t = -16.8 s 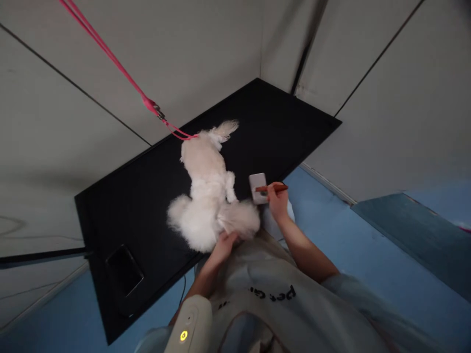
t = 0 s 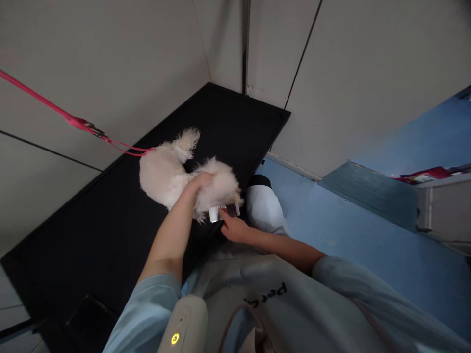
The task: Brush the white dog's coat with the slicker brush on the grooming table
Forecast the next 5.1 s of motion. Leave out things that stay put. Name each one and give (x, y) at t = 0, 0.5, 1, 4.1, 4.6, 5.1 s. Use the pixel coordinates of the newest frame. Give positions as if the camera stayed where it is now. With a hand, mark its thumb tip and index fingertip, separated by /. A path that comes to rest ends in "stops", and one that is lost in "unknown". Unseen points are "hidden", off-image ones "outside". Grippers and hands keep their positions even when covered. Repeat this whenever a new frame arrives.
slicker brush with wooden handle: (224, 212) (219, 223) (221, 224) (236, 206) (250, 209) (219, 211)
right hand: (225, 234)/(219, 218) (220, 239)/(215, 220) (221, 237)/(217, 217) (247, 208)/(235, 207) (250, 211)/(240, 204) (224, 232)/(215, 231)

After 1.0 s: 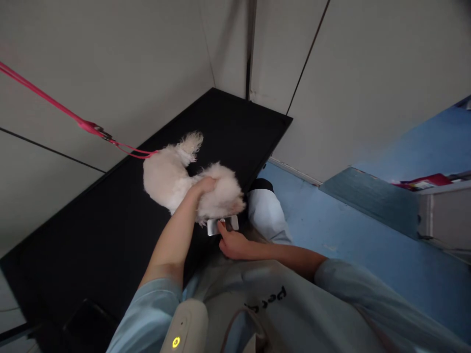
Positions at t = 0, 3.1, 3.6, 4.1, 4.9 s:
slicker brush with wooden handle: (222, 226) (238, 208) (251, 211) (220, 213) (230, 197)
right hand: (222, 239)/(218, 219) (248, 210)/(236, 209) (252, 214)/(241, 206) (225, 234)/(216, 232) (223, 198)/(226, 202)

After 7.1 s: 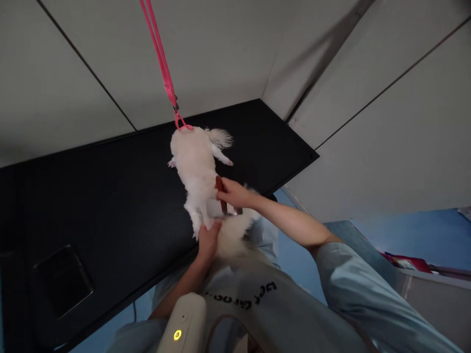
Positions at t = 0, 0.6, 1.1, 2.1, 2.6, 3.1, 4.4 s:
slicker brush with wooden handle: (223, 201) (213, 203) (212, 204) (239, 182) (221, 192) (206, 184) (225, 173)
right hand: (220, 184)/(221, 180) (204, 189)/(206, 184) (204, 185)/(206, 180) (237, 180)/(239, 176) (225, 173)/(226, 170) (204, 176)/(207, 173) (223, 173)/(224, 170)

